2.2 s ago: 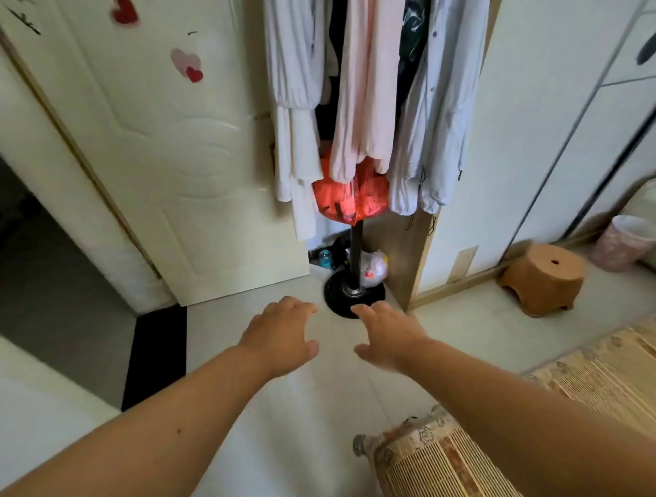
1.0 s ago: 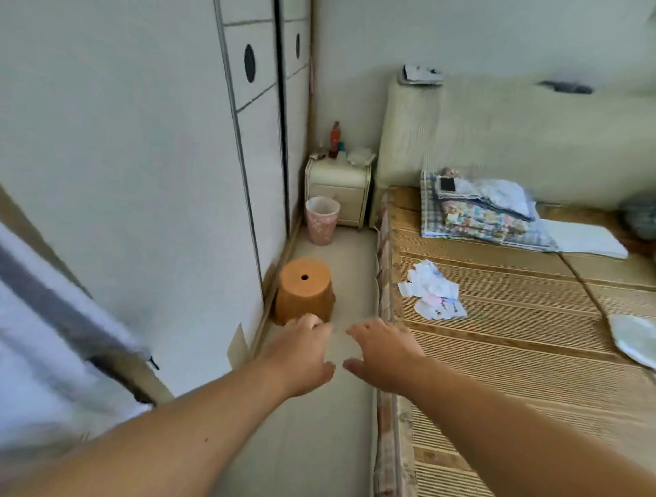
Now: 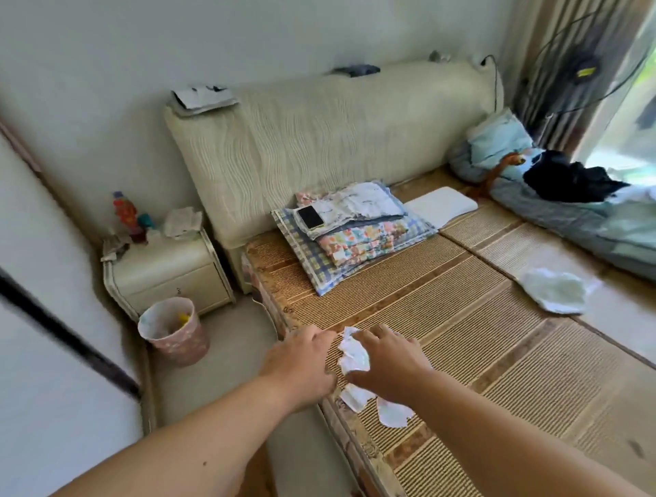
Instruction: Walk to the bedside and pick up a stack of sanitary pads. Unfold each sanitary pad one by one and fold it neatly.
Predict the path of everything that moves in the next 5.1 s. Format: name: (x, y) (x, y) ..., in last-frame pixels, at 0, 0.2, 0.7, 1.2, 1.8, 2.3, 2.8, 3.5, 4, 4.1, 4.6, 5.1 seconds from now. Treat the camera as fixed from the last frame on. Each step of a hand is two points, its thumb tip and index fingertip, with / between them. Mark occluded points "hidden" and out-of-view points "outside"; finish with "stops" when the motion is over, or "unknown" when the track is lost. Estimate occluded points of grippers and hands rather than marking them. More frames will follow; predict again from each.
left hand: (340, 370)/(335, 327) (359, 311)/(358, 281) (415, 266)/(424, 246) (403, 279)/(423, 266) (401, 338)/(417, 323) (357, 348)/(373, 330) (350, 357)/(366, 339) (362, 352)/(367, 341) (354, 333)/(359, 333) (352, 328)/(361, 328) (357, 348)/(354, 341) (347, 325)/(348, 330)
right hand: (343, 373)/(351, 329) (367, 316)/(374, 285) (414, 272)/(430, 253) (405, 286)/(432, 275) (408, 341)/(422, 330) (359, 350)/(376, 336) (359, 360)/(376, 348) (381, 361)/(382, 365) (397, 367)/(392, 368) (399, 368)/(391, 367) (398, 366)/(390, 366) (402, 379)/(396, 378)

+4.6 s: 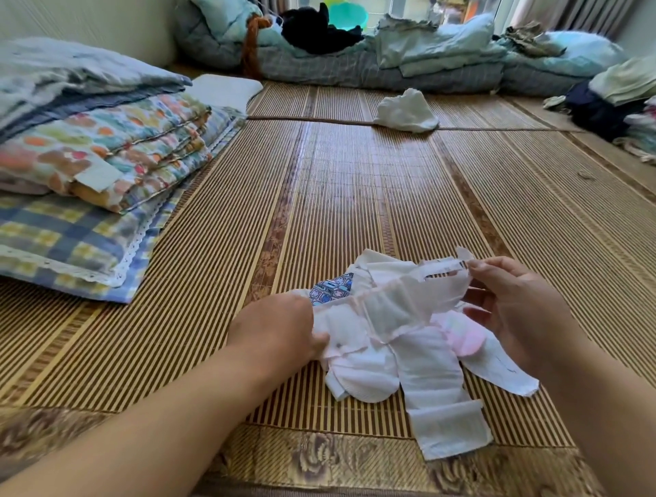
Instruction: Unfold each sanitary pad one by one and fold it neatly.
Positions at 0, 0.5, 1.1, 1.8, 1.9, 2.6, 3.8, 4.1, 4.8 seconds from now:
pink and white pad: (366, 317) (379, 321) (370, 321) (376, 321) (378, 322) (381, 310) (576, 317) (556, 322) (576, 324)
left hand: (328, 328)/(306, 322) (268, 299)/(279, 309) (318, 289)/(328, 302) (313, 317)/(292, 321) (317, 328)/(296, 332) (370, 280)/(374, 291) (387, 342)/(391, 313) (392, 346)/(398, 316) (386, 323)/(385, 296)
right hand: (470, 260)/(468, 273) (496, 280)/(495, 285) (377, 329)/(393, 333) (427, 319)/(441, 321) (421, 326)/(444, 321) (374, 273)/(369, 275) (586, 303)/(594, 298) (543, 293)/(546, 277) (425, 290)/(425, 299)

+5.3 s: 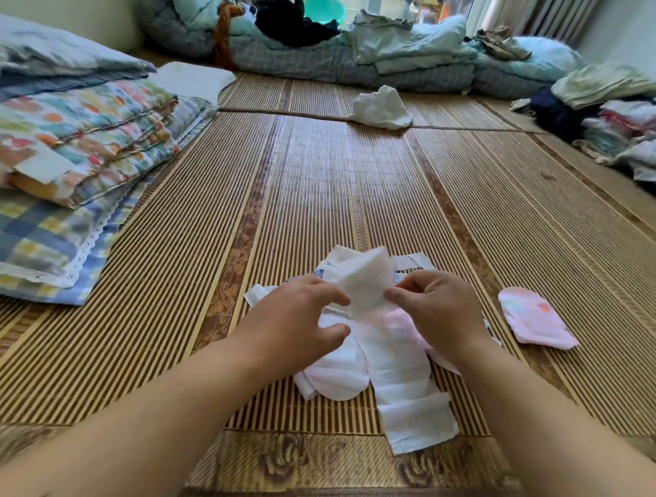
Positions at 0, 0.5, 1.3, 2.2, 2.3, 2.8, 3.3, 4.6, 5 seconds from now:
pink and white pad: (384, 328) (345, 330) (317, 328) (319, 334) (319, 334) (320, 337) (336, 337) (325, 333) (325, 332)
left hand: (354, 324)/(358, 289) (343, 317)/(338, 319) (237, 327)/(246, 305) (258, 323)/(255, 340) (253, 308)/(251, 326) (298, 288)/(299, 309) (324, 318)/(321, 328) (288, 338)/(263, 311) (264, 298)/(260, 315)
right hand: (385, 286)/(392, 302) (358, 301)/(363, 303) (434, 312)/(432, 298) (427, 311)/(428, 309) (427, 309)/(428, 307) (400, 293)/(398, 294) (343, 310)/(334, 308) (375, 328)/(386, 334) (387, 319)/(391, 324)

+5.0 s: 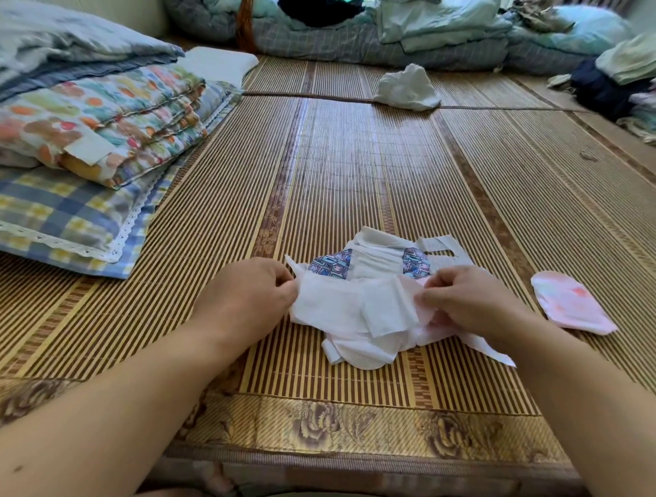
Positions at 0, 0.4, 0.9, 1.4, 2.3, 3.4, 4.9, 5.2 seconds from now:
pink and white pad: (356, 307) (368, 266) (363, 285) (481, 242) (584, 307) stops
pink and white pad: (367, 349) (367, 349) (367, 349) (367, 349) (367, 349) (386, 299) (341, 278) (366, 327)
left hand: (295, 275)/(291, 292) (345, 254)/(347, 259) (352, 245)/(361, 263) (386, 310)/(386, 250) (399, 394)/(390, 325) (369, 327)/(361, 272) (269, 277)/(279, 292) (240, 300)/(251, 316)
right hand: (417, 298)/(421, 303) (380, 237)/(379, 237) (351, 262)/(351, 243) (485, 235)/(485, 241) (412, 301)/(399, 283) (395, 287)/(406, 294) (476, 237)/(468, 248) (484, 287)/(473, 281)

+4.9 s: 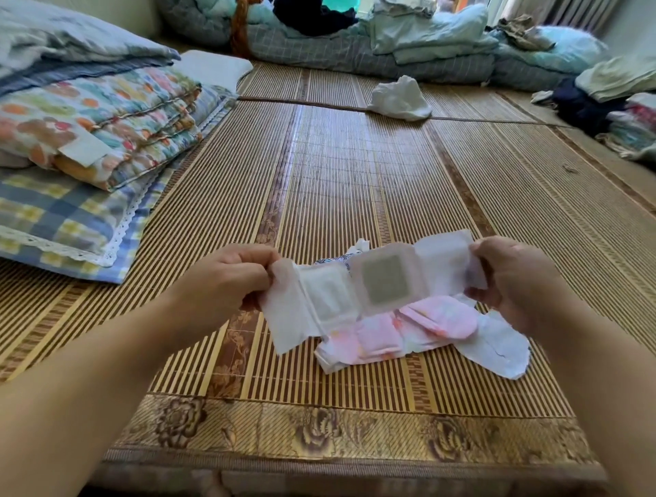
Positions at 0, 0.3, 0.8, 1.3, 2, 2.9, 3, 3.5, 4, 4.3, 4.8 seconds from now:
pink and white pad: (357, 286) (370, 328) (367, 327) (367, 328) (372, 330) (369, 330) (370, 329) (374, 311) (378, 305) (445, 267) (561, 301)
left hand: (274, 284)/(285, 299) (241, 307)/(253, 323) (241, 322)/(250, 303) (321, 292)/(328, 268) (318, 300)/(307, 287) (309, 312)/(299, 322) (313, 309)/(303, 319) (370, 280)/(370, 282) (366, 277)/(372, 285) (373, 255)/(383, 258) (355, 295)/(352, 289)
right hand: (472, 245)/(464, 256) (479, 293)/(469, 288) (478, 304)/(479, 285) (432, 284)/(431, 277) (453, 287)/(451, 282) (415, 327)/(430, 331) (422, 311)/(434, 318) (373, 280)/(365, 280) (357, 314)/(365, 283) (451, 265)/(441, 261) (572, 296)/(583, 290)

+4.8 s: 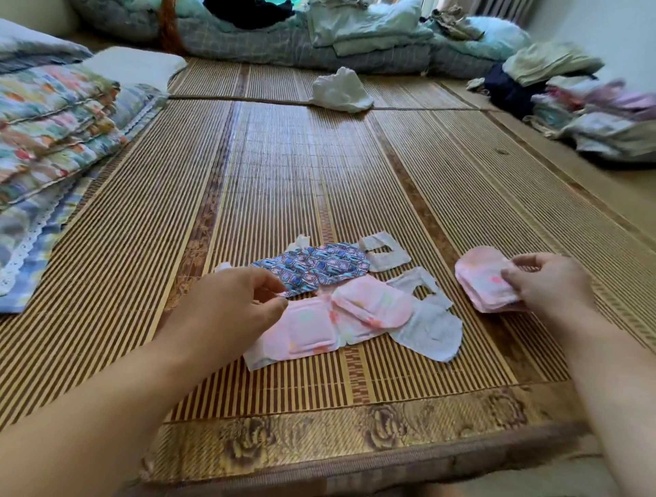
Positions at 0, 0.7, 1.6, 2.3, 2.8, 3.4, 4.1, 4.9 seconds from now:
blue patterned pad with white back: (312, 268) (312, 268) (272, 249) (283, 317) stops
pink and white pad: (373, 302) (346, 298) (287, 278) (278, 280) stops
left hand: (286, 294)/(285, 288) (273, 304)/(267, 265) (225, 208)/(238, 224) (167, 321)/(161, 310) (190, 265)/(197, 289) (261, 288)/(265, 284) (229, 323)/(230, 284) (227, 299)/(225, 268)
right hand: (500, 271)/(511, 265) (350, 303)/(355, 299) (302, 269)/(304, 276) (389, 292)/(395, 295) (338, 268)/(340, 279) (319, 283)/(308, 284) (341, 308)/(353, 310) (337, 280)/(343, 286)

